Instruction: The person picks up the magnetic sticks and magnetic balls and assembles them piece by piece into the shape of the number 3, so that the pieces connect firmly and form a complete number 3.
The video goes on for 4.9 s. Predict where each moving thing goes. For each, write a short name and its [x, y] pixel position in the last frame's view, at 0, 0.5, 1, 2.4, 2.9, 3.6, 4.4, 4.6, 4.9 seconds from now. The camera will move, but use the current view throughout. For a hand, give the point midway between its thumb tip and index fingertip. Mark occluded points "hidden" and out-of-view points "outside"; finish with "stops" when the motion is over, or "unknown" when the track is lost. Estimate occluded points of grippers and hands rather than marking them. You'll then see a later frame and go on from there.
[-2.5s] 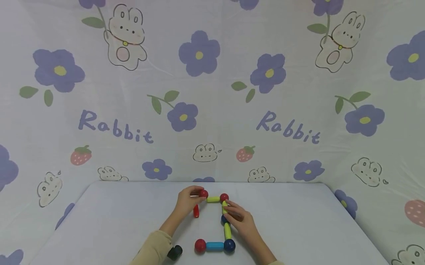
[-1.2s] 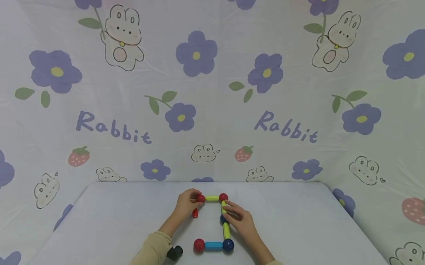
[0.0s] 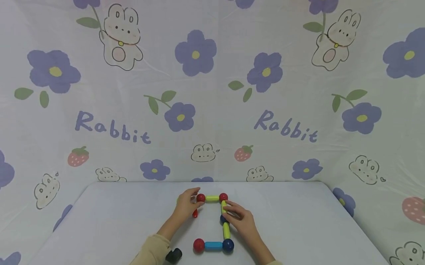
red magnetic stick: [195, 213] [195, 213] [195, 211] [198, 214] [198, 215] [205, 214] [211, 218] stops
left hand: [206, 190] [202, 194] [199, 200] [203, 206] [203, 206] [208, 206] [215, 209] stops

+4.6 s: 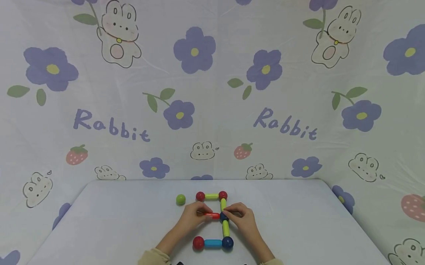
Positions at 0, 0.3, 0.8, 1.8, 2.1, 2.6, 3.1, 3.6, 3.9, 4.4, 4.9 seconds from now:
green magnetic ball: [181, 199] [181, 199] [181, 199] [181, 199] [180, 199] [183, 201] [187, 204] [190, 207] [194, 209] [198, 213] [200, 216]
left hand: [216, 206] [216, 206] [212, 199] [194, 188] [191, 190] [191, 193] [194, 196] [197, 198] [200, 200] [203, 204] [204, 206]

